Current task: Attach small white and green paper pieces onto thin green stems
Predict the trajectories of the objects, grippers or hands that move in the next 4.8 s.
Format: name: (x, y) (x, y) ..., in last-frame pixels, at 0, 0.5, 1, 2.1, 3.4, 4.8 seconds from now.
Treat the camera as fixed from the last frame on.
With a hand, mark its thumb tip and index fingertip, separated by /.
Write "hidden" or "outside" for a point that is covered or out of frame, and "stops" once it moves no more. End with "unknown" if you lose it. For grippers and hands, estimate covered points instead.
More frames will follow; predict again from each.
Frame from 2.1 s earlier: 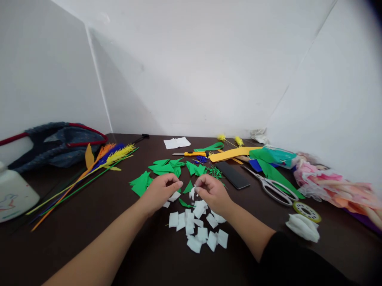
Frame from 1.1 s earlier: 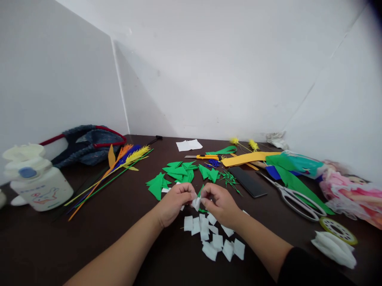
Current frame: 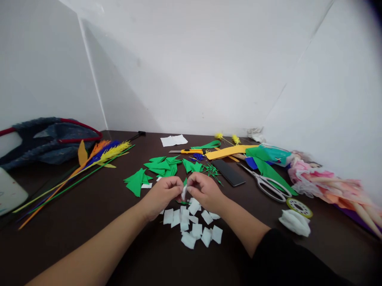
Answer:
small white paper piece: (184, 193) (188, 192) (189, 190) hidden (187, 189) (185, 182)
left hand: (184, 189)/(183, 194) (188, 187)/(187, 192) (187, 184)/(187, 191) (170, 191)/(170, 194) (187, 190)/(185, 194) (168, 193)/(164, 198)
right hand: (190, 188)/(189, 188) (190, 189)/(191, 188) (192, 186)/(192, 185) (191, 194)/(185, 196) (191, 189)/(189, 184) (191, 181)/(192, 179)

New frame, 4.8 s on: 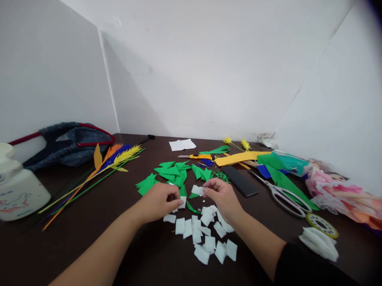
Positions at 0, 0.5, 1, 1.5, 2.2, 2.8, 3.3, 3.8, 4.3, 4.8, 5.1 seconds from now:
small white paper piece: (198, 191) (194, 199) (191, 193) (197, 195) (202, 201) (196, 194) (191, 195) (193, 195) (191, 192) (193, 188) (187, 182)
left hand: (181, 201)/(177, 207) (192, 199)/(194, 197) (191, 191)/(189, 192) (199, 192)/(197, 197) (204, 195)/(201, 206) (197, 193)/(193, 202) (190, 194)/(189, 200) (191, 192)/(191, 197) (193, 191)/(192, 197) (195, 187)/(194, 193) (189, 182)/(187, 187)
right hand: (204, 189)/(205, 188) (195, 198)/(198, 195) (197, 193)/(195, 190) (199, 197)/(196, 193) (200, 200)/(206, 202) (196, 197)/(194, 195) (196, 196)/(189, 194) (198, 195)/(193, 198) (219, 173)/(226, 188) (212, 186)/(214, 189) (212, 183)/(223, 193)

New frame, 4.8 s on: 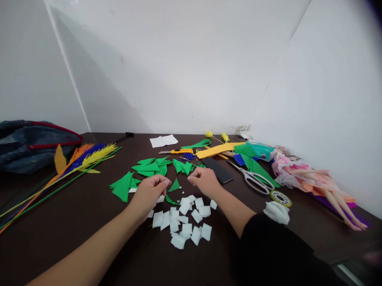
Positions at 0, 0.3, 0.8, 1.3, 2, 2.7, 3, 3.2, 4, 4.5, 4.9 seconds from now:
small white paper piece: (169, 182) (163, 177) hidden hidden hidden hidden hidden hidden hidden hidden hidden
small green paper piece: (171, 201) (171, 201) (171, 201) (171, 201) (171, 201) (171, 201) (169, 198) (172, 189) (172, 186) (166, 193) (171, 187)
left hand: (171, 180)/(171, 186) (165, 177)/(164, 182) (142, 177)/(143, 180) (144, 189)/(152, 181) (165, 199)/(168, 195) (165, 186)/(166, 189) (167, 185)/(168, 187) (165, 179)/(166, 180) (172, 191)/(173, 194) (168, 192)/(168, 207) (172, 193)/(169, 194)
right hand: (190, 178)/(192, 181) (190, 176)/(200, 183) (189, 183)/(193, 189) (190, 187)/(196, 190) (177, 204)/(176, 205) (180, 200)/(179, 202) (172, 204)/(176, 199) (176, 190)/(175, 192) (173, 190)/(178, 190) (169, 192)/(172, 192) (172, 189)/(175, 191)

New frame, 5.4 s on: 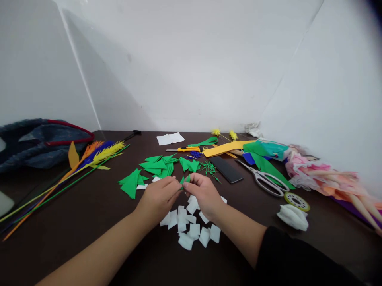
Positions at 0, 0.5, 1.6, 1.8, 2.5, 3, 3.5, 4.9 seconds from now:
small green paper piece: (186, 182) (184, 186) (183, 193) (181, 201) (178, 195) (181, 195) (184, 202) (183, 191)
left hand: (180, 189)/(180, 194) (185, 186)/(182, 200) (186, 192)/(186, 205) (185, 192)/(186, 207) (182, 192)/(181, 201) (190, 197)/(185, 198) (195, 194)/(197, 198) (183, 199)/(181, 200)
right hand: (184, 184)/(187, 188) (185, 184)/(186, 185) (184, 186)/(188, 195) (183, 187)/(187, 197) (179, 187)/(183, 192) (182, 186)/(186, 192) (186, 184)/(190, 189) (184, 193)/(187, 200)

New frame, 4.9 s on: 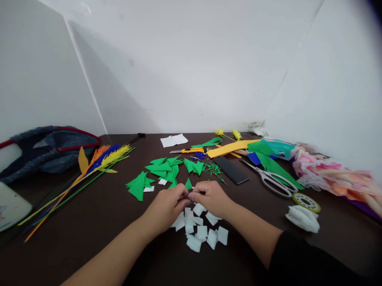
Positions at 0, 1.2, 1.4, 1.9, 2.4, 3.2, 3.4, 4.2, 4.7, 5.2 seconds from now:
small green paper piece: (190, 193) (186, 201) (187, 197) (193, 191) (195, 192) (191, 192) (191, 193) (190, 193) (193, 193) (194, 194)
left hand: (190, 201)/(188, 202) (190, 197)/(190, 204) (193, 201)/(191, 206) (194, 194)/(192, 202) (194, 193)/(194, 200) (190, 194)/(191, 197) (190, 194)/(190, 204) (190, 195)/(191, 204) (199, 198)/(197, 206) (195, 194)/(194, 203)
right hand: (190, 195)/(194, 202) (187, 196)/(194, 204) (188, 192)/(198, 203) (195, 189)/(201, 197) (198, 191)/(199, 194) (192, 188)/(195, 199) (192, 190)/(195, 200) (190, 188)/(201, 198) (192, 187)/(205, 199) (195, 192)/(198, 199)

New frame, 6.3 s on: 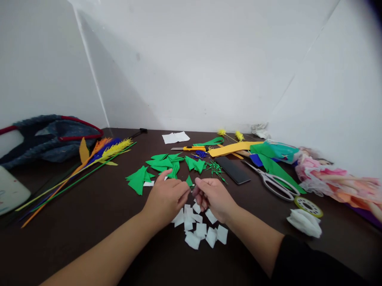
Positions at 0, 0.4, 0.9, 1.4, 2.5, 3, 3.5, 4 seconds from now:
small green paper piece: (192, 188) (190, 189) (191, 190) (195, 187) (192, 187) (188, 186) (178, 186) (183, 183)
left hand: (186, 189)/(186, 195) (188, 191)/(187, 196) (191, 188)/(191, 199) (195, 191)/(193, 194) (190, 187)/(190, 195) (186, 186)/(186, 194) (181, 181)/(182, 188) (183, 187)/(184, 190)
right hand: (195, 178)/(195, 195) (190, 185)/(194, 196) (195, 190)/(195, 194) (198, 189)/(198, 195) unknown

